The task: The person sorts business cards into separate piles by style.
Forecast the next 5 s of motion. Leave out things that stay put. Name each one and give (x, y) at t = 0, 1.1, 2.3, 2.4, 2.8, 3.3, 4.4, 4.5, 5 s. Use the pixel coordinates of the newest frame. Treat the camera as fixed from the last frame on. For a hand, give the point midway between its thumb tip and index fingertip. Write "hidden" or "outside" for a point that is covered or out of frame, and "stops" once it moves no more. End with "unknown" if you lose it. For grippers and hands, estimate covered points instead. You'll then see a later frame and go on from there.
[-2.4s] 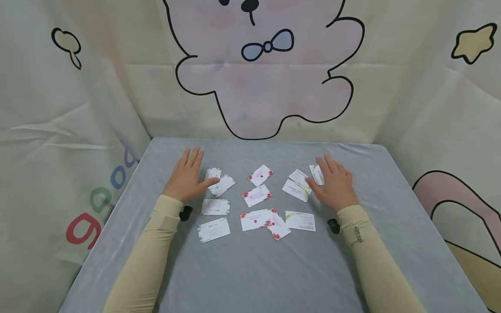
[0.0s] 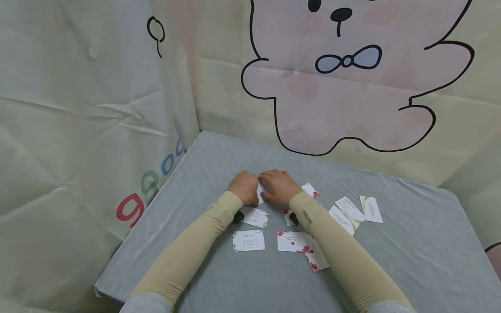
white business card with green leaf border: (259, 189) (264, 190) (268, 173) (268, 173) (268, 173) hidden hidden hidden hidden
white business card with green leaf border: (260, 201) (260, 201) (263, 192) (263, 193) (265, 183) (268, 175) stops
left hand: (257, 198) (259, 193) (262, 198) (262, 197) (263, 184) (267, 174) (251, 216) (251, 216) (254, 211)
right hand: (263, 186) (270, 190) (268, 195) (268, 195) (271, 186) (274, 176) (264, 217) (263, 219) (265, 212)

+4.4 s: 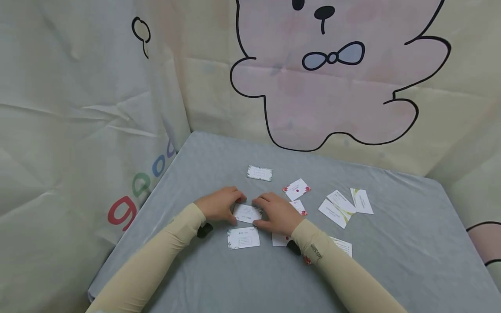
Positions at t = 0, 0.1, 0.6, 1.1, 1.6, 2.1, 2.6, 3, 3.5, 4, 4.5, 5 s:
white business card with green leaf border: (247, 213) (248, 213) (251, 207) (260, 175) (261, 174) (262, 174) (259, 174) (259, 174) (259, 174) hidden hidden hidden
white business card with green leaf border: (243, 237) (243, 237) (243, 237) (243, 237) (243, 237) (243, 237) (243, 237) (244, 237) (247, 230) (263, 177) stops
left hand: (245, 213) (244, 214) (247, 208) (257, 177) (259, 174) (261, 173) (250, 184) (242, 238) (241, 232) (260, 179) stops
right hand: (257, 214) (256, 216) (258, 209) (269, 176) (269, 174) (269, 175) (264, 194) (249, 235) (253, 232) (274, 176) (269, 175) (269, 175)

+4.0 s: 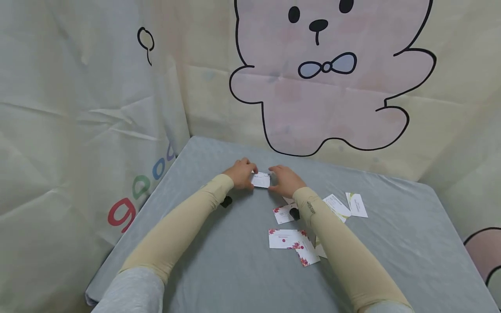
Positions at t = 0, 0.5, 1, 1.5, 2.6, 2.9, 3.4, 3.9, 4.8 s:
white business card with red flowers: (284, 214) (284, 214) (284, 214) (284, 214) (284, 214) (284, 214) (290, 212) (293, 190) (295, 185)
left hand: (258, 182) (258, 178) (259, 178) (290, 193) (294, 188) (297, 203) (288, 216) (291, 191) (293, 184)
right hand: (272, 180) (267, 178) (267, 178) (294, 187) (300, 187) (302, 199) (299, 214) (302, 191) (300, 187)

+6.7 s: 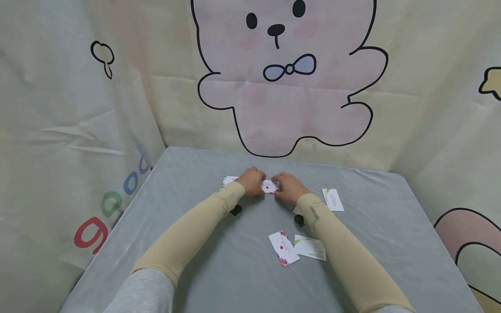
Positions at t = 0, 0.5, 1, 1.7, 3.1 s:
white business card with red flowers: (283, 248) (283, 248) (283, 248) (276, 249) (270, 187)
left hand: (268, 187) (270, 186) (287, 219) (275, 240) (268, 187)
right hand: (276, 187) (278, 187) (289, 217) (283, 249) (277, 186)

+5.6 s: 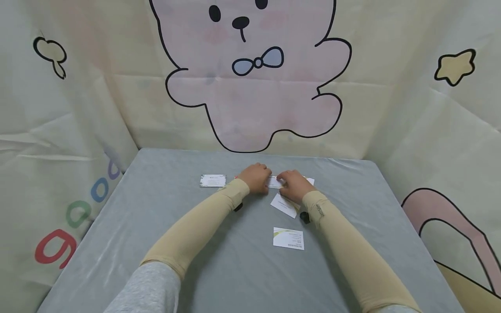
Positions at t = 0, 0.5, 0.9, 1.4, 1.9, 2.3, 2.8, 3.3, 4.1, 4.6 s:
white business card with yellow-green stripe: (284, 205) (283, 204) (281, 205) (274, 183) (276, 185) (275, 184) (275, 184) (275, 184) hidden hidden
white business card with yellow-green stripe: (288, 238) (288, 238) (288, 238) (288, 238) (288, 238) (288, 238) (286, 238) (276, 201) (275, 185) (272, 182)
left hand: (272, 183) (283, 202) (278, 205) (273, 183) (274, 184) (282, 202) (285, 239) (276, 202) (274, 184) (296, 183)
right hand: (282, 185) (292, 208) (290, 207) (282, 183) (284, 184) (289, 198) (291, 240) (286, 206) (282, 185) (307, 180)

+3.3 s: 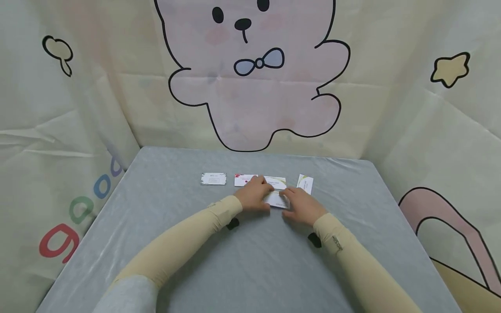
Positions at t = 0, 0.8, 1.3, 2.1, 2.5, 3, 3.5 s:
white business card with yellow-green stripe: (276, 199) (275, 183) (272, 181) (267, 177) (267, 177) hidden hidden
white business card with yellow-green stripe: (305, 184) (305, 184) (307, 178) (323, 185) (318, 188) (280, 181) (272, 181)
left hand: (276, 200) (274, 182) (296, 181) (313, 185) (312, 188) (276, 178) (273, 179)
right hand: (286, 204) (282, 184) (306, 179) (323, 189) (320, 190) (286, 180) (280, 181)

